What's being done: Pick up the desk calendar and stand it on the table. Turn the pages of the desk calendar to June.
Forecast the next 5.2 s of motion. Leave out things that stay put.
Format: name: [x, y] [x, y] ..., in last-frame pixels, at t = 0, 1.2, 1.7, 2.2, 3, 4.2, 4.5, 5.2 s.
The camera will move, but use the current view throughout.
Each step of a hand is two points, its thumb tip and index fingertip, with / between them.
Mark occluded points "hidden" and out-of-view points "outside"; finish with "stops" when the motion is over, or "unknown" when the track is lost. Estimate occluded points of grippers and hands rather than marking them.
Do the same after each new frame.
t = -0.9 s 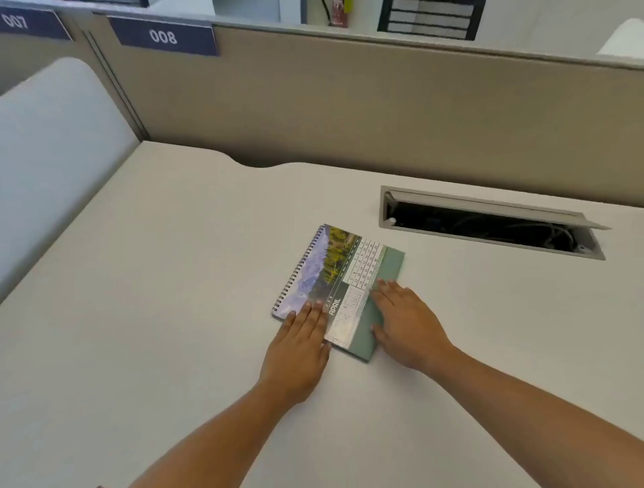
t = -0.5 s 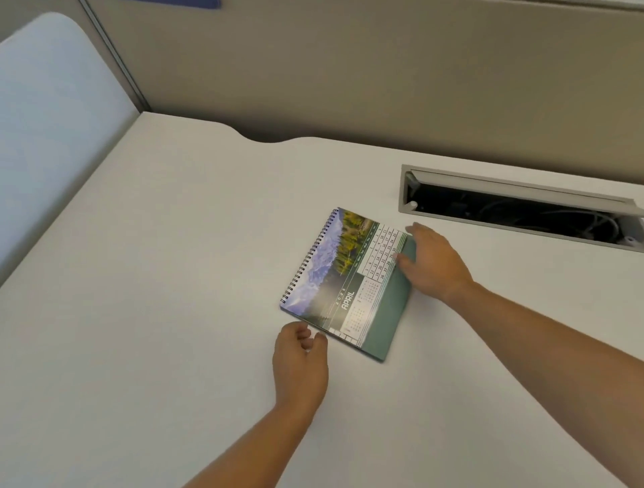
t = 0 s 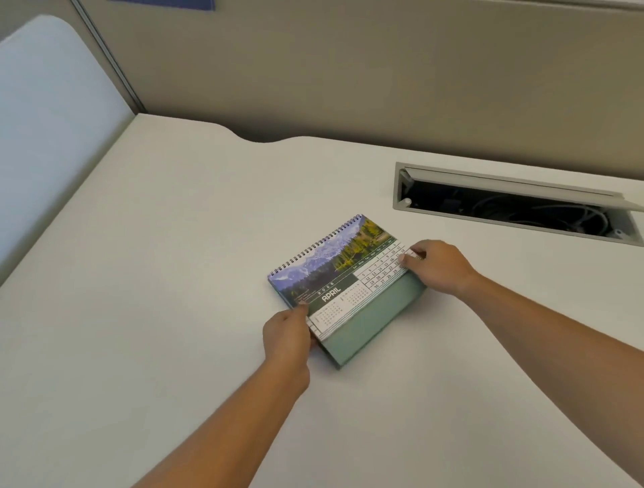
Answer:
green spiral-bound desk calendar: [347, 288] [364, 425] [368, 434] [366, 467] outside [366, 460] [368, 463] [369, 469]
left hand: [306, 306]/[315, 312] [267, 368]/[305, 373] [262, 369]/[306, 371] [223, 391]/[303, 390] [210, 448]/[297, 410] [210, 391]/[284, 387] [213, 392]/[286, 385] [219, 397]/[289, 392]
right hand: [400, 256]/[407, 259] [453, 416]/[455, 387] [468, 456]/[473, 428] outside/[469, 479] [536, 402]/[479, 335] [502, 485]/[491, 457] [499, 482]/[494, 460] [495, 487]/[497, 475]

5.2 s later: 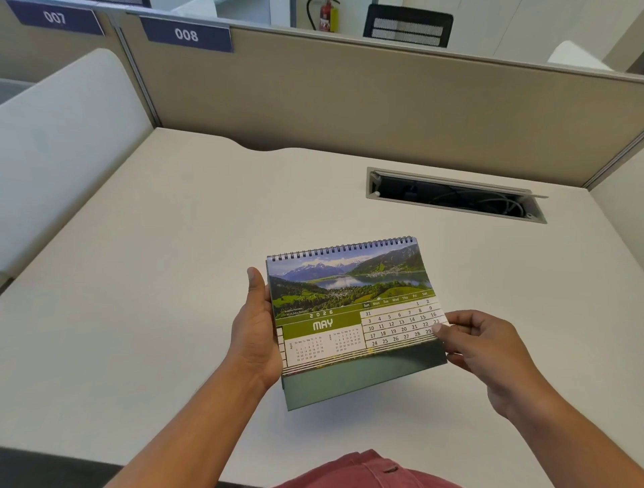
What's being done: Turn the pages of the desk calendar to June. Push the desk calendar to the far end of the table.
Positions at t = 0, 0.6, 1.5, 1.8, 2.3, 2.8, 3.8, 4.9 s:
green spiral-bound desk calendar: [355, 319] [354, 316] [359, 320] [358, 323] [355, 333] [358, 325] [352, 263] [320, 179]
left hand: [257, 270]/[301, 274] [258, 265]/[304, 271] [260, 268]/[305, 276] [258, 267]/[306, 275] [286, 274]/[318, 280] [299, 275]/[316, 279] [285, 227]/[294, 245] [275, 168]/[287, 190]
right hand: [434, 325]/[436, 320] [435, 314]/[435, 320] [439, 304]/[428, 309] [433, 304]/[432, 315] [511, 216]/[452, 220] [438, 256]/[433, 269] [418, 209]/[410, 229] [360, 152]/[356, 176]

